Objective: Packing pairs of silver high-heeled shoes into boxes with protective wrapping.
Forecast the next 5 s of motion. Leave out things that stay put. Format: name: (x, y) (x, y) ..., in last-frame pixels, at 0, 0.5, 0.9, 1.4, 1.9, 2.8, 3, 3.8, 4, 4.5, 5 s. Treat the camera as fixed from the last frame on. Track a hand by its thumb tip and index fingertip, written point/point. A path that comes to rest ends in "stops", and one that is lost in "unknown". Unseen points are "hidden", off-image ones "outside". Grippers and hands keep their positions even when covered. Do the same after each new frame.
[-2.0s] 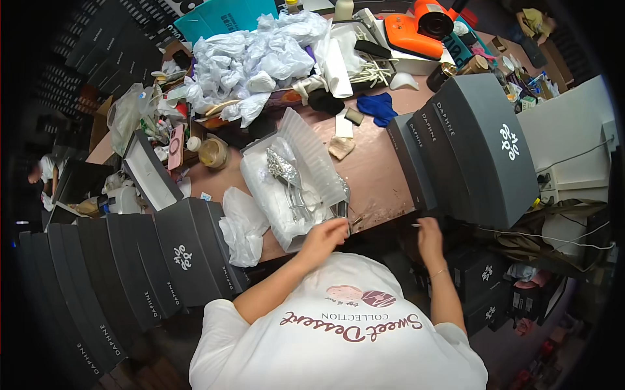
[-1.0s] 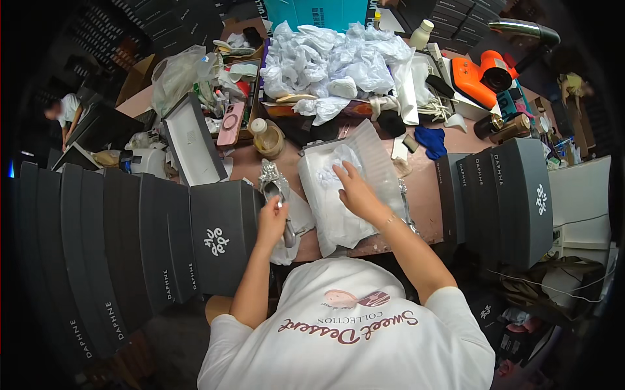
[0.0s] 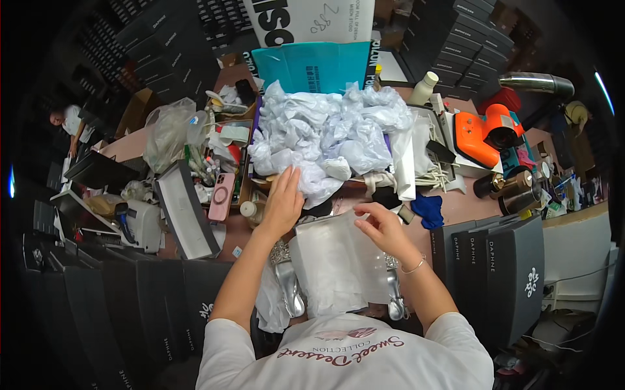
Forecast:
thin white wrapping sheet: hidden (360, 157) (342, 222) (328, 272) (315, 291) (351, 268) (342, 267) (314, 278) (346, 309) (326, 300) (343, 291)
thin white wrapping sheet: hidden (360, 156) (344, 229) (330, 284) (317, 313) (357, 282) (350, 281) (426, 282) stops
left hand: (300, 195)/(295, 168) (297, 174)/(298, 171) (329, 229)/(324, 211) (244, 263)/(248, 252) (273, 271)/(290, 255) (341, 291)/(348, 287) (329, 291)/(336, 289) (293, 272)/(287, 266) (331, 309)/(331, 294) (246, 291)/(245, 287) (253, 290)/(254, 282)
right hand: (358, 223)/(357, 208) (374, 175)/(373, 162) (337, 267)/(338, 247) (411, 262)/(408, 260) (333, 296)/(335, 288) (344, 306)/(353, 295) (341, 308)/(346, 292) (395, 267)/(413, 224) (359, 300)/(352, 285) (407, 283)/(409, 274) (435, 255)/(436, 254)

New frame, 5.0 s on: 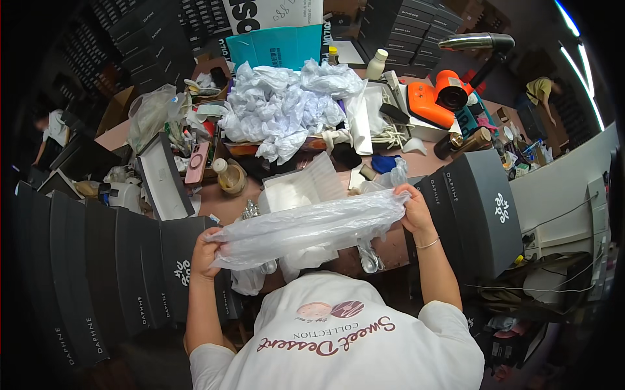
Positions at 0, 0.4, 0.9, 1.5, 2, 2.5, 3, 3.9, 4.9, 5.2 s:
silver high-heeled shoe with jeweled toe: (252, 214) (252, 214) (252, 214) (252, 214) (262, 234) (270, 283) (304, 301) (284, 287) (275, 286) (274, 289)
thin white wrapping sheet: (309, 229) (311, 225) (281, 219) (292, 205) (321, 181) (281, 189) (275, 224) (265, 230) (297, 238) (292, 239)
left hand: (224, 238)/(224, 228) (230, 235)/(231, 230) (199, 234)/(208, 206) (208, 221)/(212, 207) (265, 243)/(252, 239) (226, 273)/(257, 268) (293, 249)/(291, 231) (290, 268)/(290, 244) (281, 242)/(275, 220) (262, 255)/(270, 231)
right hand: (396, 193)/(396, 192) (408, 213)/(404, 215) (341, 219)/(340, 213) (323, 207)/(323, 201) (345, 196)/(341, 190) (306, 216)/(302, 206) (317, 250)/(311, 243) (325, 242)/(318, 234) (297, 257)/(290, 253) (302, 290)/(297, 269)

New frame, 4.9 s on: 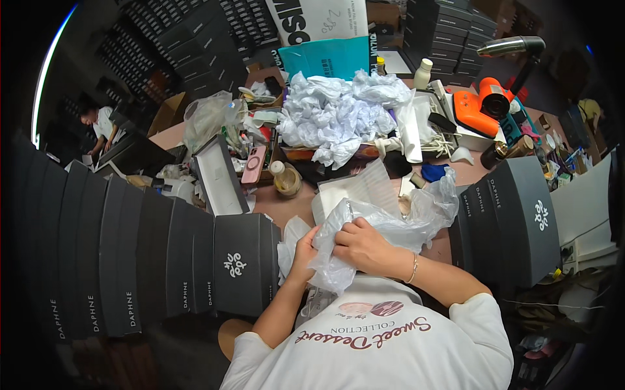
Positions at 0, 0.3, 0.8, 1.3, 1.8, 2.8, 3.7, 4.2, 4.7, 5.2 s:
silver high-heeled shoe with jeweled toe: (322, 283) (322, 284) (322, 265) (309, 251) (338, 250) (337, 248) (300, 218) stops
thin white wrapping sheet: (347, 239) (342, 239) (342, 238) (324, 221) (332, 217) (318, 216) (288, 215) stops
thin white wrapping sheet: (435, 203) (435, 203) (435, 203) (435, 203) (435, 203) (435, 203) (429, 208) (361, 253) (358, 239) (358, 243)
left hand: (331, 242)/(327, 221) (313, 252)/(322, 230) (322, 249)/(321, 224) (303, 234)/(297, 214) (315, 226)/(325, 210) (330, 230)/(315, 207) (346, 242)/(345, 215) (325, 270)/(326, 257) (295, 252)/(293, 249) (286, 244)/(287, 237)
right hand: (346, 255)/(340, 251) (348, 287)/(345, 267) (363, 223)/(363, 209) (360, 205)/(365, 203) (329, 254)/(327, 247) (331, 225)/(331, 206) (431, 227)/(435, 228) (395, 244)/(397, 234) (422, 207)/(424, 206) (425, 214)/(422, 208)

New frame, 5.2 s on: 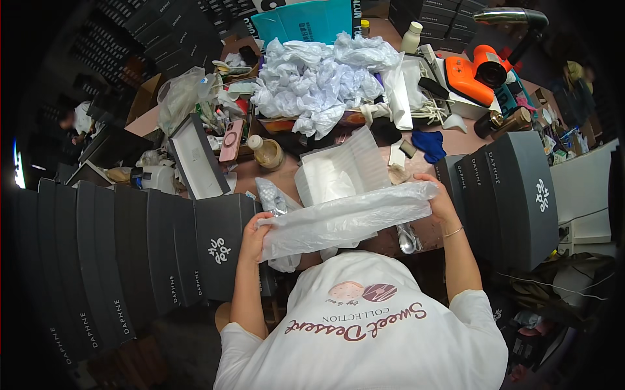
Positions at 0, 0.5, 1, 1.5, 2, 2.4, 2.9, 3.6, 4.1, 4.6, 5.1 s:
silver high-heeled shoe with jeweled toe: (406, 232) (406, 232) (406, 232) (406, 232) (405, 236) (364, 184) (329, 287) (326, 267) (324, 262) (329, 263) (305, 255)
thin white wrapping sheet: (347, 220) (349, 222) (327, 220) (337, 224) (407, 219) (388, 181) (317, 184) (311, 210) (315, 215) (287, 222) (273, 219)
left hand: (271, 223)/(272, 216) (280, 218)/(280, 219) (259, 220)/(269, 201) (266, 212)/(278, 189) (341, 215)/(345, 205) (358, 188)/(376, 184) (328, 236)/(345, 242) (310, 228)/(332, 224) (324, 234)/(328, 223) (329, 233)/(330, 222) (289, 232)/(305, 224)
right hand: (418, 186)/(415, 180) (429, 199)/(427, 201) (368, 214)/(364, 205) (363, 214)/(359, 199) (403, 221)/(400, 221) (388, 218)/(384, 208) (355, 204)/(349, 194) (345, 246)/(327, 234) (349, 230)/(336, 221) (252, 187)/(252, 187) (333, 220)/(331, 222)

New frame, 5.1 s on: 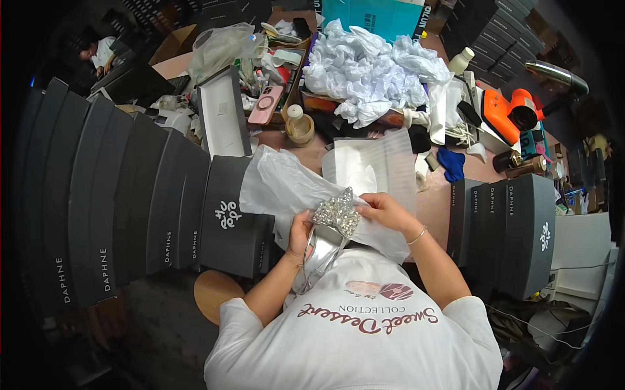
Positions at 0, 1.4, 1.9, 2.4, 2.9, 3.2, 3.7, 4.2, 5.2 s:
silver high-heeled shoe with jeweled toe: (327, 237) (323, 257) (328, 251) (317, 236) (332, 211) (344, 219) (344, 210) (355, 214) (369, 209)
thin white wrapping sheet: (303, 193) (352, 223) (366, 219) (348, 209) (340, 186) (346, 185) (342, 183) (346, 179) (362, 175)
left hand: (308, 211)/(325, 206) (326, 223)/(332, 206) (336, 230)/(341, 213) (320, 217)/(321, 195) (325, 195)/(313, 175) (329, 197)/(330, 175) (344, 183)/(328, 162) (352, 191)/(334, 171) (327, 194)/(313, 182)
right hand: (357, 210)/(353, 211) (348, 250)/(342, 239) (341, 257)/(344, 241) (366, 204)/(367, 198) (344, 176)/(349, 181) (342, 216)/(343, 207) (356, 229)/(354, 205) (359, 220)/(354, 209) (371, 207)/(370, 195)

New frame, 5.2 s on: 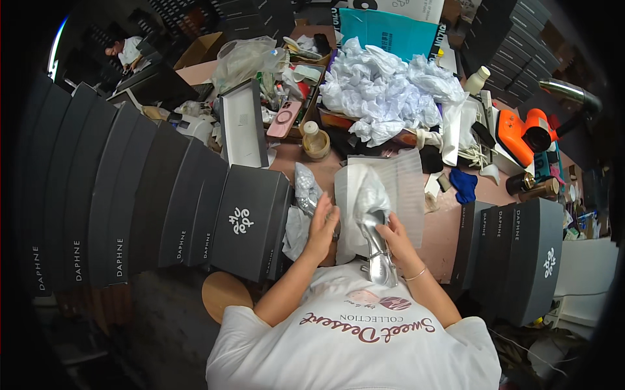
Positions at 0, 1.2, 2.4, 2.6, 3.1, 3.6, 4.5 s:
silver high-heeled shoe with jeweled toe: (308, 192) (347, 230) (377, 222) (365, 215) (338, 163) (327, 166) (301, 186)
silver high-heeled shoe with jeweled toe: (375, 226) (393, 230) (444, 243) stops
thin white wrapping sheet: (306, 181) (342, 190) (365, 193) (354, 196) (308, 140) (301, 134) (287, 157)
thin white wrapping sheet: (371, 193) (394, 189) hidden hidden (450, 227) stops
black round sponge pad: (432, 160) (432, 160) (432, 160) (432, 160) (440, 177) (356, 225) (393, 240)
left hand: (335, 210)/(324, 197) (353, 237)/(364, 241) (351, 266)/(374, 243) (344, 266)/(354, 252) (343, 193)/(352, 176) (332, 177)/(356, 163) (305, 204)/(323, 195)
right hand: (377, 224)/(377, 213) (382, 230)/(366, 228) (444, 212)/(454, 202) (428, 181)/(441, 167) (436, 190)/(442, 175) (369, 240)/(356, 227) (406, 251)/(396, 239)

